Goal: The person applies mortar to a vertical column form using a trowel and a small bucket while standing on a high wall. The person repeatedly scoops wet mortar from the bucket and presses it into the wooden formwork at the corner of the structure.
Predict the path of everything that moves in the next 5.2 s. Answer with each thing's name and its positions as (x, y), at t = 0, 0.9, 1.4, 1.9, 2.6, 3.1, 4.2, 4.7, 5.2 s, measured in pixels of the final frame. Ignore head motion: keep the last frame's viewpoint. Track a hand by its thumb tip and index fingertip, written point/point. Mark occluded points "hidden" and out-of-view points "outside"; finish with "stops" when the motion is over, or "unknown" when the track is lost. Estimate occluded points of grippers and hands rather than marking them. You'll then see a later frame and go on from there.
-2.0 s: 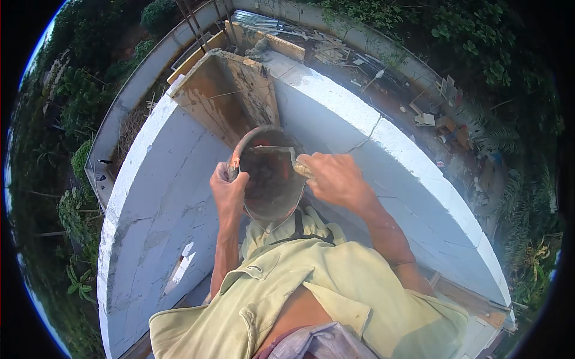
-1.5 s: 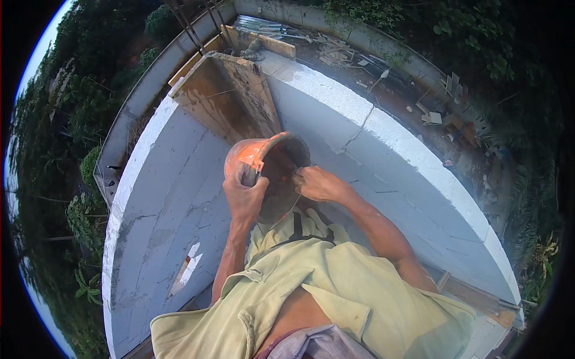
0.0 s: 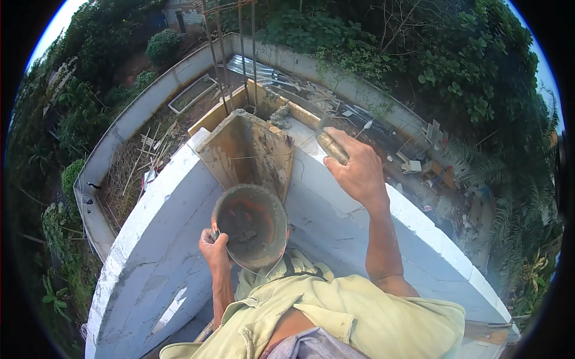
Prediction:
wooden-handled trowel: (325, 136) (300, 131) (267, 217) (284, 215) (294, 249) (270, 222) (270, 234) (292, 232) (290, 255)
orange mortar bucket: (251, 226) (255, 232) (272, 216) (271, 232) (273, 231) (248, 226) (263, 221) (275, 229) (275, 232)
left hand: (224, 232)/(217, 234) (230, 235)/(223, 236) (247, 218)/(241, 217) (257, 232)/(252, 230) (269, 246)/(260, 247) (219, 243)/(212, 245) (235, 228)/(227, 230) (266, 243)/(258, 249) (251, 249)/(246, 254)
right hand: (331, 157)/(330, 127) (312, 148)/(308, 124) (287, 243)/(282, 226) (301, 244)/(293, 228) (302, 250)/(296, 249) (299, 233)/(278, 229) (299, 247)/(287, 234) (304, 241)/(301, 224) (316, 248)/(304, 252)

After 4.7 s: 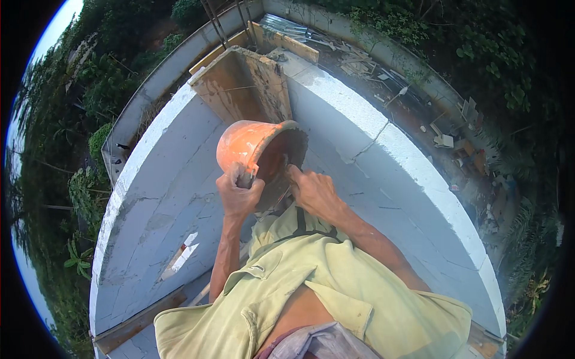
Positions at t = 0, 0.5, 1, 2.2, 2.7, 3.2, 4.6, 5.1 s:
wooden-handled trowel: (286, 171) (278, 193) (281, 42) (328, 82) stops
orange mortar bucket: (261, 162) (262, 166) (254, 173) (290, 176) (289, 194) (283, 211) (305, 240) (336, 279)
empty mortar-stained bucket: hidden hidden hidden (300, 217) (300, 217) (300, 217) (301, 238) (330, 277)
left hand: (252, 176)/(241, 181) (238, 182)/(231, 186) (233, 167)/(226, 167) (280, 168)/(285, 163) (292, 193)/(295, 185) (297, 204)/(298, 198) (320, 237)/(320, 232) (365, 265)/(372, 254)
right hand: (298, 181)/(296, 163) (308, 189)/(294, 192) (292, 80)/(300, 53) (344, 98)/(357, 92) (287, 249)/(293, 251) (268, 263)/(273, 263) (307, 282)/(301, 272) (334, 304)/(332, 301)

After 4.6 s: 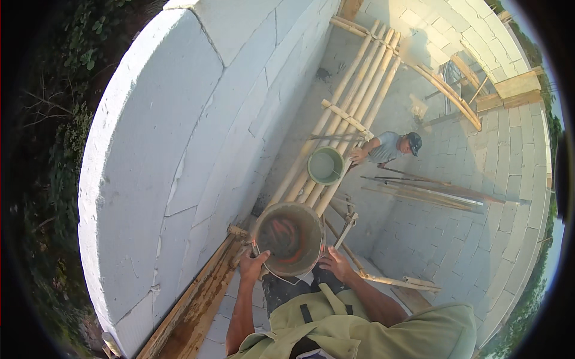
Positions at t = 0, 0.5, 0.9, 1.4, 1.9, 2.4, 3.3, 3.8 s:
orange mortar bucket: (287, 238) (322, 202) (378, 201) hidden hidden hidden hidden hidden
empty mortar-stained bucket: (287, 241) (323, 203) (376, 203) outside hidden hidden hidden hidden
left hand: (267, 251)/(264, 249) (265, 239)/(247, 228) (94, 228)/(70, 220) (125, 235)/(89, 207) (124, 236)/(90, 207) (124, 238)/(90, 210) (109, 213)/(85, 202) (97, 207)/(78, 196)
right hand: (331, 245)/(322, 247) (351, 218)/(349, 219) (411, 206)/(405, 204) unknown

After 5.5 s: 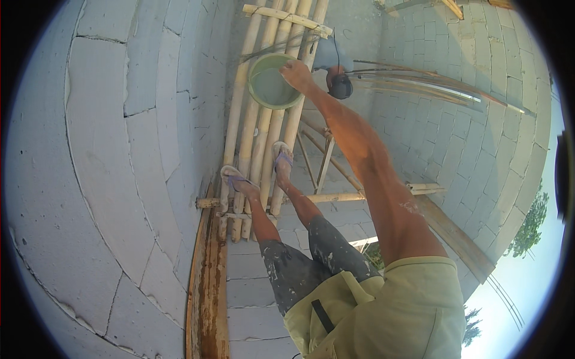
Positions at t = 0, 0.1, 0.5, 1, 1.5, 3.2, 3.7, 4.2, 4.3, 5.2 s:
green water bucket: (275, 82) (278, 72) (284, 31) (284, 37) stops
dark gray-green mortar bucket: (325, 91) (325, 91) (325, 91) (325, 91) (325, 91) (242, 152) stops
right hand: (278, 69)/(284, 71) (279, 53)/(285, 55) (288, 32)/(292, 33) (338, 73)/(340, 68) (347, 101)/(352, 98) (256, 175)/(257, 164) (302, 188)/(303, 186) (289, 156)/(290, 155) (292, 153)/(293, 152) (309, 140)/(311, 141)

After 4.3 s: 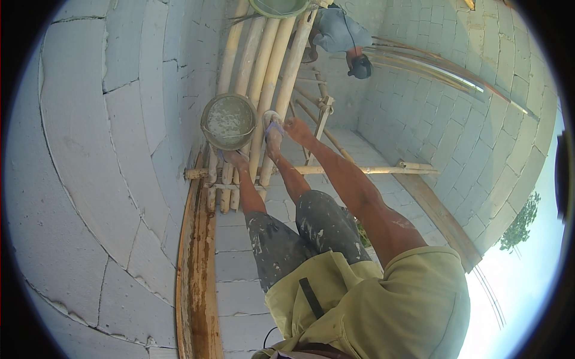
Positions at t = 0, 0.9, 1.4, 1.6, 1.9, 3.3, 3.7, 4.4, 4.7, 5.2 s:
mortar-crusted orange bucket: hidden (322, 53) (322, 53) (322, 67) (322, 73) outside outside outside outside outside
left hand: (222, 140)/(225, 137) (229, 145)/(229, 142) (227, 140)/(226, 137) (222, 135)/(222, 130) (218, 135)/(218, 129) (194, 329)/(190, 316) (224, 357)/(215, 344) (229, 345)/(210, 335) outside outside
right hand: (283, 123)/(284, 122) (302, 110)/(304, 111) (323, 90)/(328, 87) (343, 73)/(356, 74) (336, 76)/(335, 79) outside outside outside outside outside

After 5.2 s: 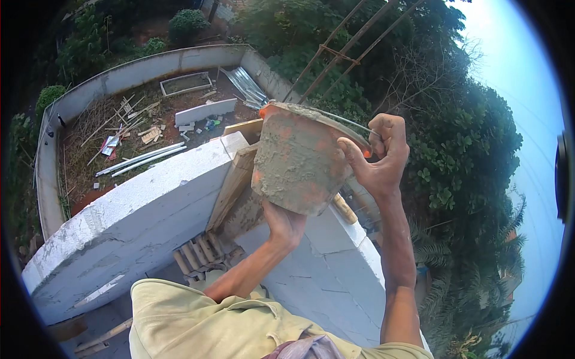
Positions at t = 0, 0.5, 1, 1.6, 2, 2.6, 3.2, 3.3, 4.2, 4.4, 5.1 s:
mortar-crusted orange bucket: (304, 158) (314, 139) (318, 128) (319, 126) (318, 125) (319, 123) (317, 123) (320, 123) (319, 126) (314, 126) (276, 213)
left hand: (257, 180)/(282, 159) (290, 181)/(290, 178) (295, 174)/(294, 176) (288, 167)/(290, 169) (287, 167)/(288, 164) (288, 165)/(290, 167) (286, 163)/(287, 167) (286, 164)/(286, 167) (287, 165)/(285, 162) (281, 167)/(283, 165) (214, 215)/(219, 213)
right hand: (336, 139)/(370, 123) (350, 79)/(369, 84) (357, 59)/(369, 69) (361, 65)/(370, 81) (359, 61)/(369, 78) (364, 62)/(373, 80) (363, 65)/(372, 86) (371, 67)/(378, 89) (374, 78)/(376, 93) (366, 76)/(369, 92) (384, 121)/(387, 140)

